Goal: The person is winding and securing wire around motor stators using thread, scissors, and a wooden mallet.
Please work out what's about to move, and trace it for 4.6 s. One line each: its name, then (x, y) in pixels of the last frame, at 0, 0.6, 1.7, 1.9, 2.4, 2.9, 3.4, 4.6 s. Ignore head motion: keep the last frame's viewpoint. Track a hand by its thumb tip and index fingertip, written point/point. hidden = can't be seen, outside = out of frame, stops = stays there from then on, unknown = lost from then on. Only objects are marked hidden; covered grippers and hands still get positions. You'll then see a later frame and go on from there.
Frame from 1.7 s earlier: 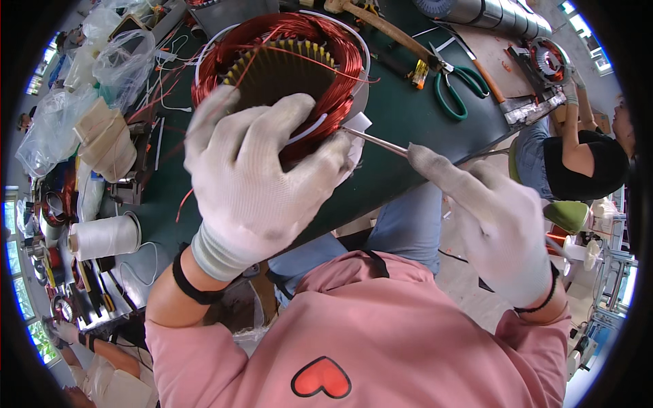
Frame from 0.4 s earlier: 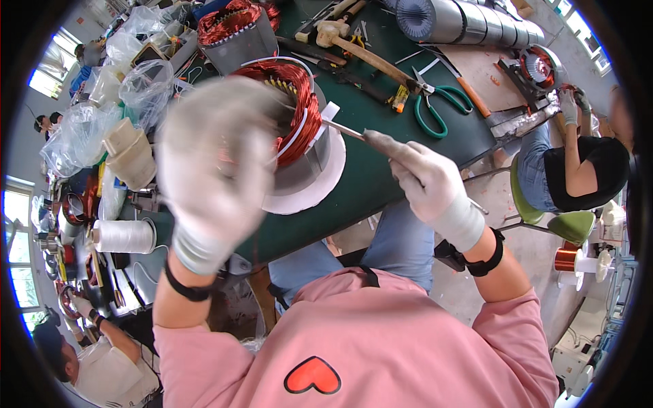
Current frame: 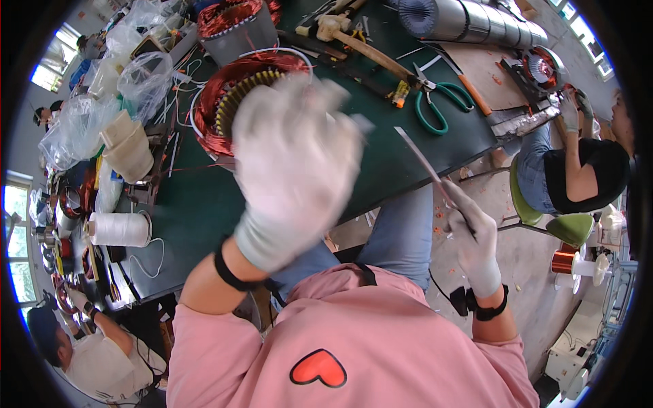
stator with red copper windings: (245, 107) (245, 107) (251, 106) (252, 98) (268, 119) (247, 93) (247, 93) (252, 113)
long thin metal rod: (439, 182) (373, 209) (367, 149) (372, 149) (372, 156) (360, 145) (399, 213) (376, 149)
white round turntable base: (306, 179) (306, 179) hidden hidden (287, 179) (301, 172) (301, 172) hidden
small white insulation paper pieces: (360, 124) (277, 163) hidden hidden hidden hidden (297, 170) (297, 170)
left hand: (344, 137)/(343, 117) (266, 182)/(262, 169) (300, 160)/(312, 136) (290, 131)/(297, 109) (259, 68)/(285, 53) (269, 143)/(275, 116) (248, 185)/(247, 178) (299, 151)/(303, 151)
right hand: (455, 221)/(444, 185) (409, 233)/(381, 203) (391, 164)/(358, 141) (394, 165)/(363, 137) (381, 174)/(361, 151) (379, 163)/(353, 131) (419, 234)/(400, 203) (443, 184)/(399, 148)

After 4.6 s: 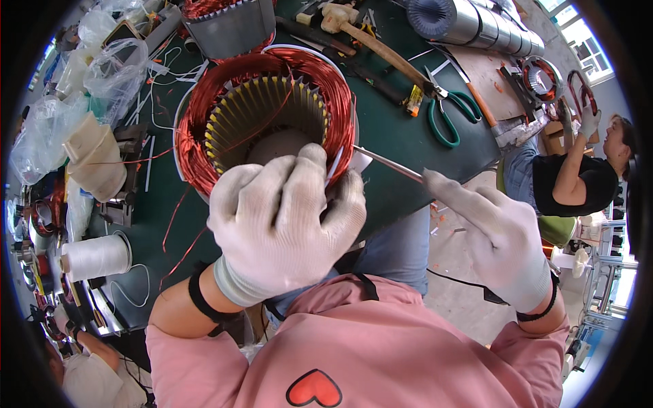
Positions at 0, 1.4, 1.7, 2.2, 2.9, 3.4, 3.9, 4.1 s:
stator with red copper windings: (267, 124) (259, 147) (246, 116) (259, 131) (271, 124) (266, 121) (298, 147) (282, 133)
long thin metal rod: (410, 173) (365, 158) (369, 149) (396, 231) (400, 208) (380, 198) (377, 184) (374, 184)
white round turntable base: hidden (330, 197) (316, 207) (316, 207) (316, 207) (333, 202) (322, 209) (317, 212)
left hand: (328, 177)/(337, 179) (250, 56)/(254, 36) (342, 189)/(367, 159) (371, 293)/(377, 287) (265, 224)/(263, 211) (302, 218)/(318, 195) (306, 65)/(328, 47) (268, 70)/(289, 41)
right hand: (477, 216)/(439, 177) (406, 185)/(374, 155) (418, 179)/(387, 150) (429, 249)/(409, 231) (442, 241)/(418, 212) (451, 242)/(412, 207) (412, 216)/(387, 185) (412, 213)/(383, 176)

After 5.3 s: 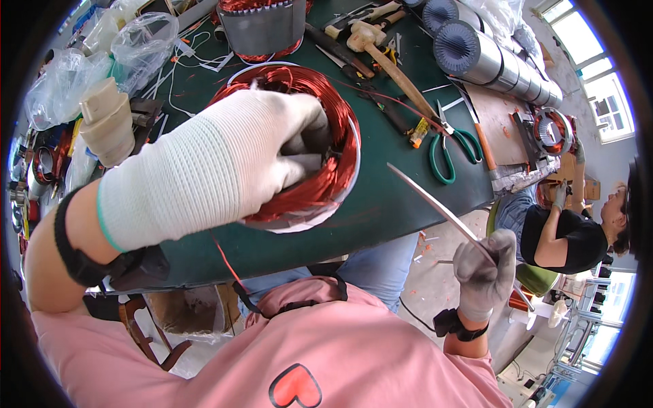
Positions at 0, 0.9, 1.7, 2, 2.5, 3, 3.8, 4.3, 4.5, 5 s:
stator with red copper windings: (301, 143) (283, 151) (282, 146) (285, 152) (285, 152) (296, 135) (292, 133) (299, 133) (305, 142) (305, 142)
long thin metal rod: (464, 231) (433, 214) (466, 170) (458, 257) (434, 283) (446, 235) (433, 233) (476, 185) (486, 236) (417, 289)
small white insulation paper pieces: hidden hidden hidden (259, 144) (309, 150) hidden hidden hidden (289, 127) (282, 128)
left hand: (306, 165)/(303, 148) (290, 154)/(292, 158) (293, 151)/(290, 150) (240, 143)/(256, 141) (294, 160)/(303, 156) (292, 167)/(286, 154) (302, 169)/(293, 171) (286, 168)/(297, 152) (262, 112)/(278, 113) (270, 130)/(285, 126)
right hand: (515, 251)/(486, 248) (474, 210)/(454, 225) (524, 152)/(493, 184) (500, 267)/(477, 276) (468, 300)/(439, 294) (486, 245)/(466, 253) (484, 241)/(448, 267) (529, 179)/(495, 194) (520, 246)/(499, 249) (452, 309)/(424, 308)

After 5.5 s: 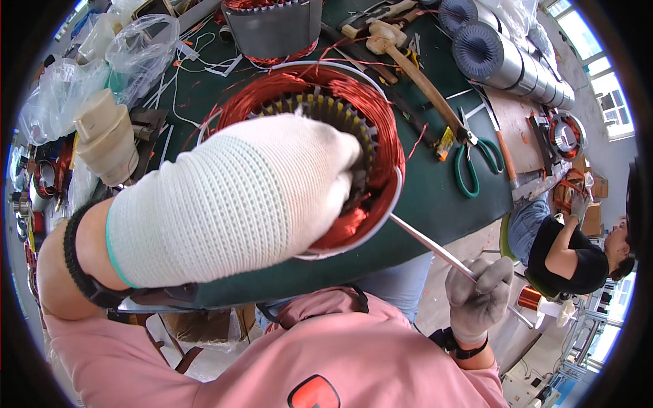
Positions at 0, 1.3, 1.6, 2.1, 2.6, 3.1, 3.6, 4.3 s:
long thin metal rod: (459, 266) (501, 252) (501, 286) (475, 233) (429, 166) (399, 135) stops
left hand: (318, 186)/(320, 170) (303, 190)/(324, 180) (332, 105)/(332, 95) (129, 189)/(140, 181) (217, 214)/(191, 152) (248, 236)/(251, 174) (232, 241)/(214, 178) (209, 266)/(204, 254)
right hand: (505, 282)/(477, 289) (555, 279)/(515, 285) (526, 295)/(504, 287) (485, 233)/(472, 217) (410, 155)/(391, 144) (456, 234)/(444, 220) (443, 136)/(447, 108) (403, 38)/(395, 30)

